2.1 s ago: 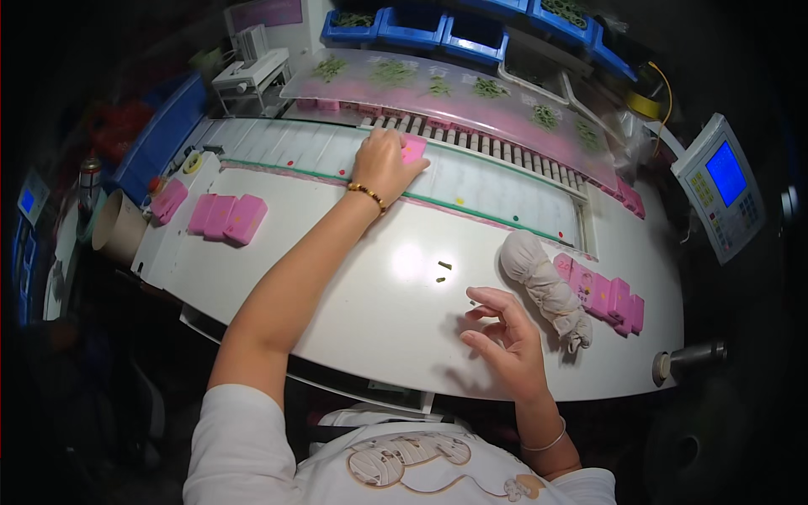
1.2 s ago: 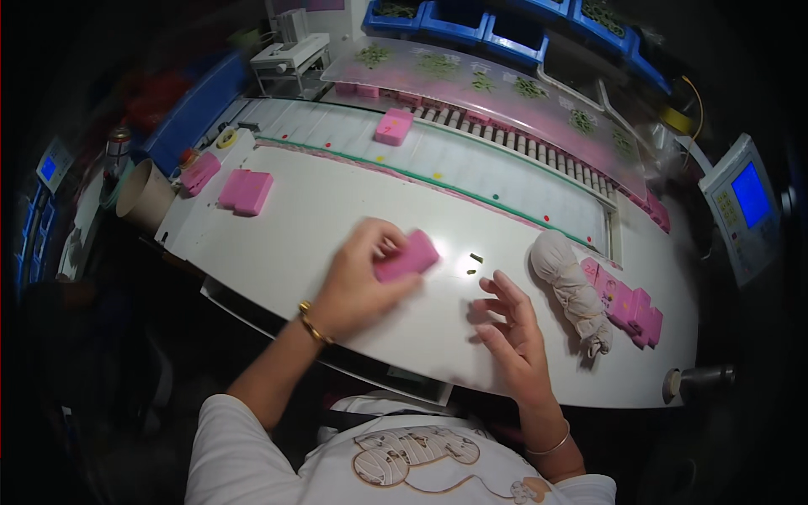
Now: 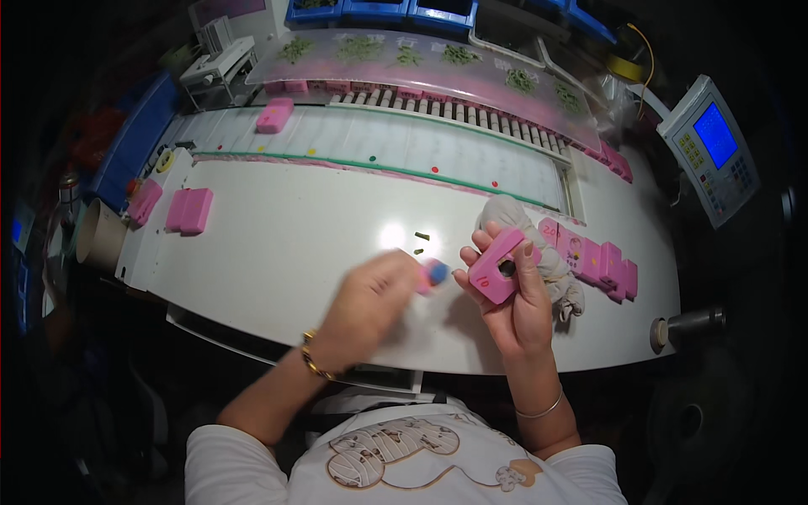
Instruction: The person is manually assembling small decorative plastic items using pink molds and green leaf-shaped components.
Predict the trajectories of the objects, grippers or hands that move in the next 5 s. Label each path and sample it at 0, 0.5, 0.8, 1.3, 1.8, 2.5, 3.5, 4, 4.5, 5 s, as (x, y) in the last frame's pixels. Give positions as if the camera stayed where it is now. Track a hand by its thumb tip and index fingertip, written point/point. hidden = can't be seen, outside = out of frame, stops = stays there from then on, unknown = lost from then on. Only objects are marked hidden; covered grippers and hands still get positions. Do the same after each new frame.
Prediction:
thick pink rubber mold: (499, 266) (466, 274) (440, 293) (447, 294) (444, 304) (442, 297) (459, 286) (455, 305) (422, 327) (423, 316)
pink mold insert with blue core: (432, 275) (301, 233) (289, 228) stops
thick textured green wax ring: hidden hidden hidden hidden hidden (446, 298) (466, 282) (458, 301) (430, 294) (421, 301)
left hand: (410, 275)/(424, 288) (342, 242)/(322, 206) (440, 324)/(451, 253) (434, 315)/(431, 282) (429, 301)/(424, 289) (418, 309)/(423, 286) (440, 315)/(446, 269) (447, 332)/(423, 283) (415, 238)/(445, 264) (413, 236)/(432, 265)
right hand: (531, 243)/(490, 227) (469, 284)/(470, 237) (433, 322)/(443, 266) (440, 318)/(452, 266) (436, 327)/(447, 277) (436, 324)/(448, 271) (461, 283)/(464, 248) (463, 300)/(461, 247) (417, 348)/(442, 238) (453, 293)/(444, 276)

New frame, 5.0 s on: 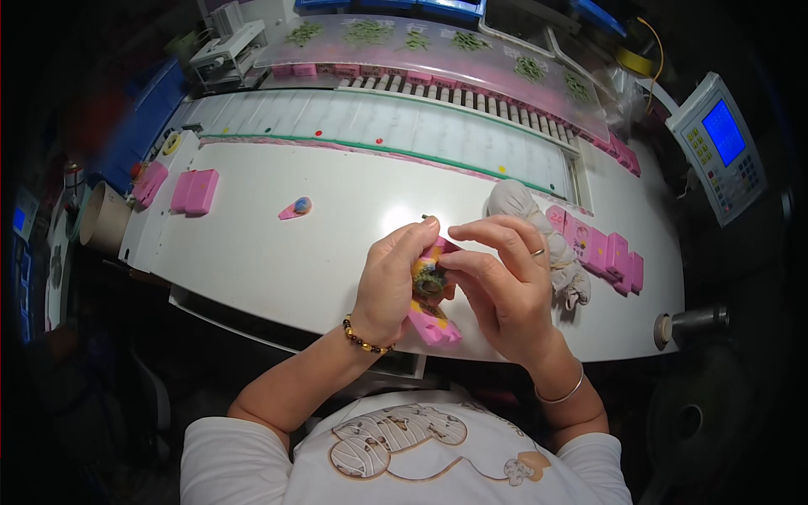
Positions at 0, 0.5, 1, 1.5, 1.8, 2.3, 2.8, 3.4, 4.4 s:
thick pink rubber mold: (432, 293) (421, 285) (432, 295) (435, 307) (437, 308) (423, 293) (436, 291) (426, 295) (450, 245)
thick textured green wax ring: (429, 282) (495, 225) (448, 237) (446, 240) (448, 240) (434, 226) (457, 235) outside hidden
left hand: (422, 216)/(441, 246) (405, 202)/(430, 226) (443, 248)/(442, 234) (437, 246)/(446, 238) (439, 252)/(447, 241) (429, 240)/(434, 228) (452, 244)/(457, 235) (442, 245)/(451, 237) (423, 198)/(470, 224)
right hand: (461, 274)/(452, 256) (513, 227)/(510, 221) (471, 254)/(473, 242) (468, 263)/(466, 269) (474, 249)/(467, 266) (506, 235)/(498, 277) (476, 249)/(464, 251) outside (469, 279)/(456, 252)

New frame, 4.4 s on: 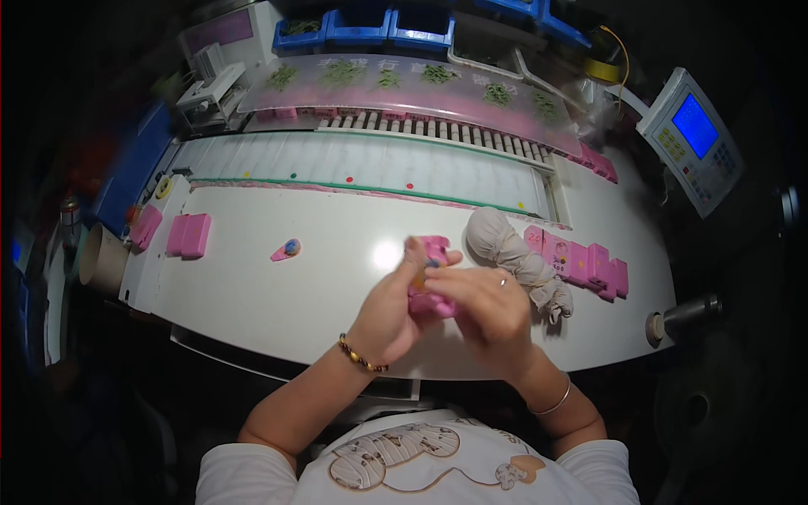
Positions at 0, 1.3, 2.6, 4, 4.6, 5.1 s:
thick pink rubber mold: (432, 278) (367, 266) (219, 264) (384, 257) (403, 267) (402, 269)
pink mold insert with blue core: (287, 250) (287, 250) hidden (444, 254) (411, 269) (417, 262)
white cloth powder bag: (518, 261) (499, 255) (458, 283) stops
left hand: (403, 235)/(451, 254) (320, 226)/(372, 210) (178, 255)/(204, 243) (341, 231)/(377, 235) (372, 236)/(405, 231) (373, 239)/(400, 236)
right hand: (452, 307)/(437, 284) (492, 305)/(470, 269) (284, 350)/(280, 300) (443, 260)/(441, 248) (423, 273)/(425, 241) (416, 270)/(416, 254)

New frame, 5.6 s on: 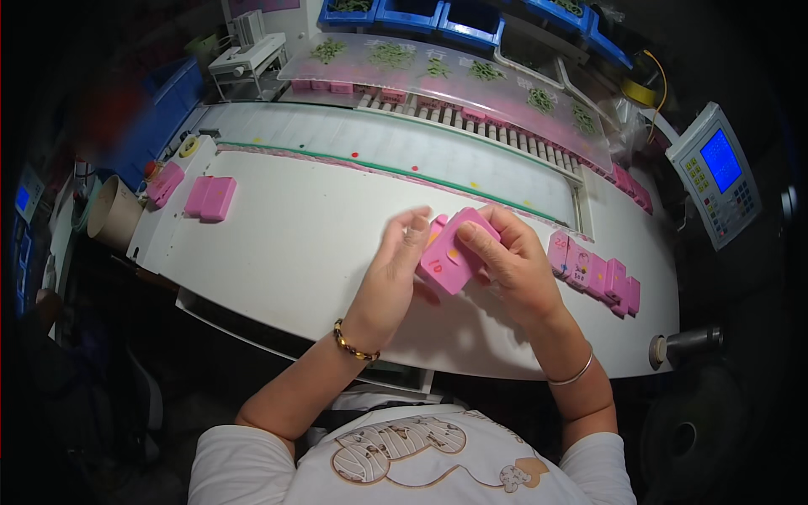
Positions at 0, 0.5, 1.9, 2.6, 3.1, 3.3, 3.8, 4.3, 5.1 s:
thick pink rubber mold: (454, 251) (454, 255) (467, 285) (465, 293) (452, 280) (458, 280) (473, 312) (452, 257) (475, 266)
left hand: (411, 218)/(430, 217) (464, 285)/(445, 248) (444, 279)/(450, 277) (443, 283)/(453, 267) (427, 263)/(448, 262) (439, 278)/(449, 253) (447, 335)/(460, 290) (438, 288)/(433, 241) (450, 294)/(448, 254)
right hand: (464, 227)/(461, 234) (479, 221)/(474, 235) (474, 264)/(467, 261) (469, 295)/(471, 273) (478, 271)/(467, 254) (456, 293)/(463, 258) (473, 331)/(476, 288) (462, 277)/(453, 241) (461, 288)/(470, 247)

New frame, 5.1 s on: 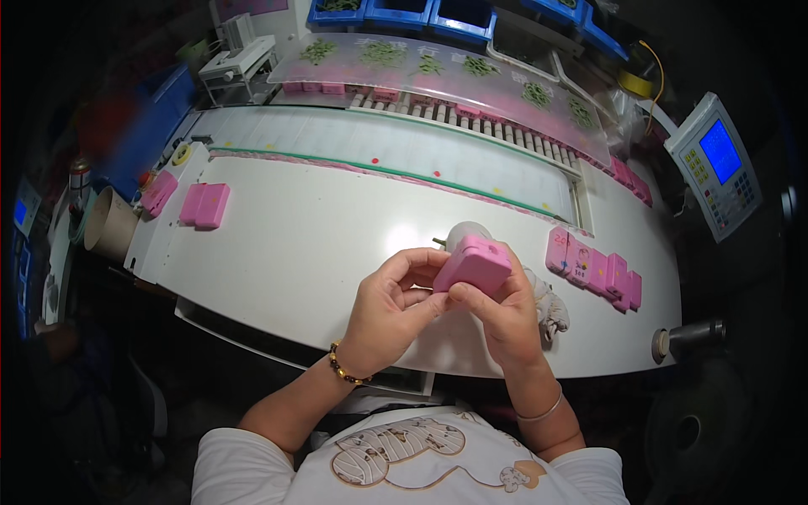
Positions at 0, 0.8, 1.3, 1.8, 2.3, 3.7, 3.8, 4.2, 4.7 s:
thick pink rubber mold: (472, 268) (459, 250) (382, 161) (470, 246) (464, 230) (276, 114) stops
slim pink rubber mold: (211, 206) (211, 206) (211, 206) (211, 206) (211, 206) (244, 224) (290, 236) (434, 286) (435, 293)
left hand: (447, 296)/(444, 256) (452, 294)/(439, 253) (363, 163)/(388, 167) (418, 254)/(447, 231) (456, 284)/(439, 252) (257, 238)/(239, 224) (301, 254)/(284, 228) (424, 311)/(426, 280) (436, 328)/(431, 285)
right hand: (457, 290)/(466, 247) (468, 251)/(461, 230) (482, 250)/(472, 217) (449, 283)/(455, 223) (451, 260)/(460, 217) (454, 320)/(447, 288) (439, 329)/(432, 300) (449, 304)/(440, 308) (450, 293)/(432, 306)

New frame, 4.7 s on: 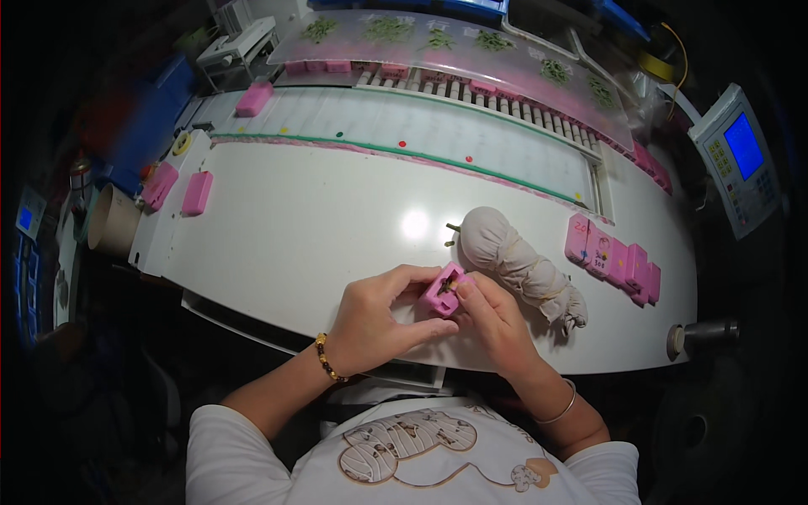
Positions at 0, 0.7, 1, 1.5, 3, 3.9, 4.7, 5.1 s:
slim pink rubber mold: (444, 290) (425, 280) (431, 285) (399, 279) (414, 353) (419, 295) (400, 302) (404, 299)
thin green wax ring: hidden hidden (427, 264) (408, 229) (449, 250) (448, 243) (562, 180) hidden
left hand: (447, 322)/(442, 275) (423, 266)/(432, 258) (425, 274)/(428, 265) (373, 194)/(429, 214) (442, 270)/(457, 269) (427, 247)/(436, 235) (407, 247)/(414, 246) (403, 240)/(411, 241)
right hand: (463, 285)/(443, 297) (455, 279)/(430, 290) (466, 288)/(442, 296) (443, 321)/(408, 310) (457, 292)/(462, 285) (466, 250)/(468, 237) (573, 177)/(575, 177) (618, 77)/(608, 81)

